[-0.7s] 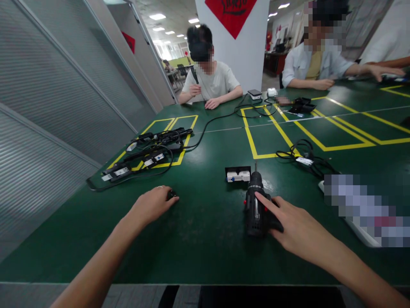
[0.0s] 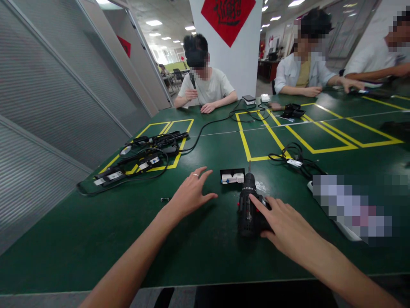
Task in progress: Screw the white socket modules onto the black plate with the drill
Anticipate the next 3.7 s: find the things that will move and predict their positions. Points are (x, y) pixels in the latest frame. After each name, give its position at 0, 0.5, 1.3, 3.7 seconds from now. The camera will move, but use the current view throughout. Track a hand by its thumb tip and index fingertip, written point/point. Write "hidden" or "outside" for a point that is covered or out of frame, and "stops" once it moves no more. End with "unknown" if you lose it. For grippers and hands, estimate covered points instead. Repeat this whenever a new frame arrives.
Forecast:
black and red cordless drill: (251, 214) (260, 211) stops
black plate with white socket modules: (233, 177) (223, 178) (216, 180) (136, 217)
left hand: (215, 195)/(213, 172) (218, 179)/(222, 177) (220, 189)/(220, 173) (139, 209)/(130, 215)
right hand: (268, 230)/(252, 195) (233, 187)/(230, 173) (224, 180)/(224, 174) (211, 203)/(205, 193)

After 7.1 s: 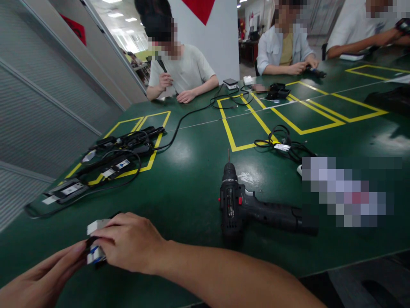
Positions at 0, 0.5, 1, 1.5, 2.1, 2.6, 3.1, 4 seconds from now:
black plate with white socket modules: (98, 240) (100, 238) (109, 232) (114, 224) (114, 223) (115, 223) (110, 226) (207, 175)
small black bracket: (91, 242) (95, 240) (106, 232) hidden hidden hidden hidden hidden
right hand: (96, 243)/(93, 236) (102, 235)/(106, 231) (113, 229)/(115, 223) (114, 224)/(117, 218) (121, 225)/(122, 223) (120, 224)/(122, 220) (112, 229)/(120, 223) (270, 230)/(264, 202)

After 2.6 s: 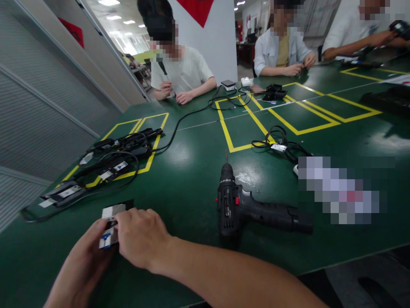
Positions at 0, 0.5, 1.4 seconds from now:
black plate with white socket modules: (112, 225) (107, 228) (205, 176)
left hand: (111, 220)/(117, 219) (106, 222)/(112, 215) (209, 183)/(212, 169)
right hand: (118, 226)/(120, 222) (109, 231)/(117, 225) (266, 229)/(260, 202)

